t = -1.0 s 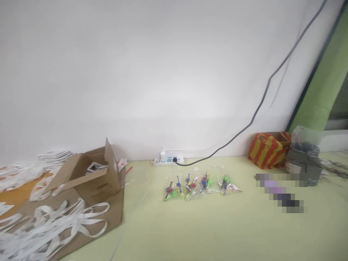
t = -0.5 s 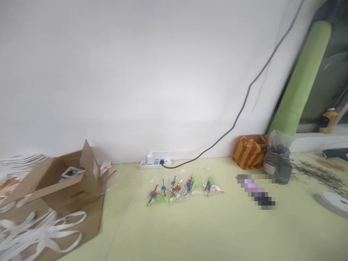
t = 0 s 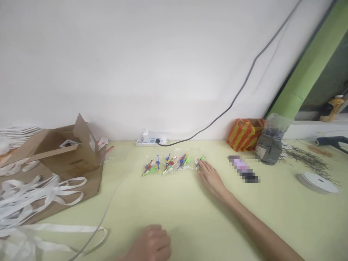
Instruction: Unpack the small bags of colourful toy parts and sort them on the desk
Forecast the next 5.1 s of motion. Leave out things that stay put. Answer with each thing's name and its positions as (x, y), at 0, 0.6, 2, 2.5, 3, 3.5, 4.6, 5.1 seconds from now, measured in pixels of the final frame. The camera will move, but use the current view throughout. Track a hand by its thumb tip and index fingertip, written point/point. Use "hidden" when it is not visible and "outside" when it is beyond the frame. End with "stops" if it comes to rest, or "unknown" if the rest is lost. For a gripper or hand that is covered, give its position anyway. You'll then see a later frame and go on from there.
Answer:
clear plastic bag: (200, 163) (214, 191) (188, 193) (189, 193) (193, 194) (218, 182) (184, 183) (189, 177)
bunch of colourful toy parts: (200, 162) (213, 189) (187, 194) (188, 198) (193, 205) (196, 231) stops
left hand: (165, 250)/outside (168, 207)/(173, 215) (176, 202)/(178, 184) (176, 203)/(178, 185) (178, 206)/(182, 190) (176, 207)/(179, 188) (166, 194)/(181, 186) (175, 198)/(173, 202)
right hand: (200, 173)/(198, 161) (213, 182)/(217, 192) (199, 184)/(198, 189) (199, 187)/(197, 190) (201, 189)/(203, 175) (227, 177)/(227, 169) (196, 205)/(199, 197) (196, 204)/(198, 191)

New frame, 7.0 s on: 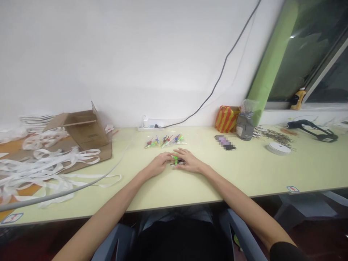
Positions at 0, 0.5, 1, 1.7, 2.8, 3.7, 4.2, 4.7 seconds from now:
bunch of colourful toy parts: (178, 159) (192, 150) (188, 151) (195, 151) stops
white toy wheel: hidden hidden hidden (177, 158) (174, 156) (168, 156) (169, 161) (170, 161)
white toy axle: hidden hidden hidden (180, 163) (174, 163) (177, 154) (180, 162) (177, 164)
left hand: (166, 162)/(175, 163) (162, 160)/(169, 161) (163, 160)/(169, 163) (177, 162)/(175, 162) (175, 159)/(174, 160) (171, 158)/(171, 157) (172, 162)/(171, 162) (172, 163)/(170, 164)
right hand: (175, 168)/(171, 155) (192, 152)/(191, 149) (192, 161)/(194, 161) (178, 156)/(181, 157) (172, 156)/(176, 156) (175, 156)/(181, 160) (180, 159)/(179, 160) (177, 161)/(176, 162)

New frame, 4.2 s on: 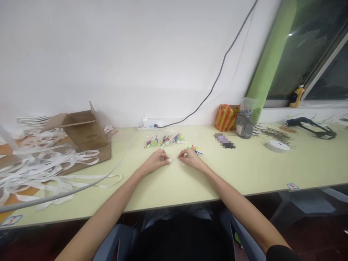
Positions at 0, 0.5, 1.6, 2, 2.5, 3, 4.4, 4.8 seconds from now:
left hand: (172, 162)/(171, 162) (172, 163)/(170, 163) (172, 163)/(173, 162) (172, 163)/(171, 162) (172, 164)/(169, 163) (172, 163)/(173, 161) (175, 155)/(174, 150) (172, 155)/(170, 156)
right hand: (180, 159)/(179, 160) (177, 161)/(176, 161) (175, 162)/(173, 163) (176, 162)/(174, 163) (176, 162)/(174, 162) (174, 163)/(173, 163) (175, 151)/(173, 151) (173, 155)/(170, 151)

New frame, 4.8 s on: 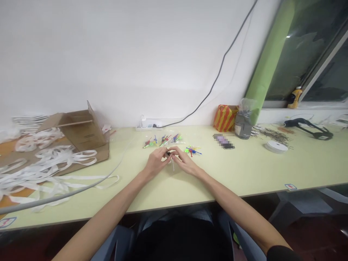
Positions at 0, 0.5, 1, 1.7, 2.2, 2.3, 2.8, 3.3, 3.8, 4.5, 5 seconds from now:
black toy wheel: (169, 154) (170, 157) (173, 155) (174, 156) (160, 155) (157, 155) (147, 154) (164, 157) (166, 155) stops
black toy axle: (171, 154) (173, 161) (174, 155) (176, 159) (183, 153) (183, 153) (183, 153) (181, 161) (180, 162) (180, 161) (176, 165)
left hand: (171, 155)/(168, 157) (173, 160)/(170, 160) (173, 160)/(175, 156) (175, 159)/(175, 157) (153, 143)/(156, 147) (146, 141)/(149, 143) (148, 157)/(149, 154) (158, 159)/(165, 155) (166, 158)/(169, 156) (165, 157)/(170, 156) (165, 155)/(168, 147)
right hand: (172, 155)/(169, 151) (171, 156)/(170, 154) (173, 155)/(173, 151) (174, 154)/(176, 156) (179, 148)/(179, 151) (179, 148)/(179, 151) (180, 148)/(179, 151) (178, 157)/(177, 157) (177, 163)/(178, 160) (179, 160)/(178, 160) (177, 162)/(176, 163)

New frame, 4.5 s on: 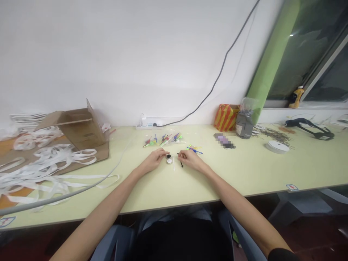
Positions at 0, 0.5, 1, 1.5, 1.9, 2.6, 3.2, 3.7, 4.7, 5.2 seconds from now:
green toy wheel: hidden hidden hidden hidden (187, 150) hidden hidden (174, 155) (166, 165) (168, 167)
green toy axle: hidden hidden hidden hidden hidden hidden (176, 150) (176, 149) (183, 159) (184, 158)
left hand: (166, 156)/(171, 155) (165, 154)/(169, 147) (161, 156)/(169, 148) (156, 158)/(167, 150) (158, 157)/(167, 152) (161, 155)/(169, 153) (174, 159)/(176, 149) (176, 158)/(176, 155) (169, 167)/(169, 165) (170, 173)/(168, 167)
right hand: (180, 160)/(179, 160) (178, 161)/(177, 163) (176, 161)/(175, 161) (179, 159)/(173, 159) (192, 147)/(188, 145) (187, 150)/(183, 151) (177, 149)/(179, 151) (174, 151)/(177, 154) (182, 156)/(184, 158) (186, 161)/(183, 160)

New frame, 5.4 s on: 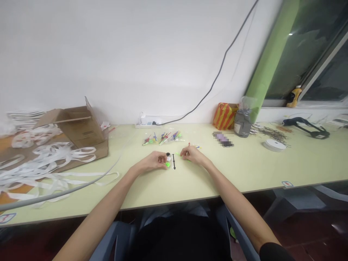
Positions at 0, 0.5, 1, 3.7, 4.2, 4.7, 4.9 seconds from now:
green toy axle: (183, 157) (183, 156) (178, 161) stops

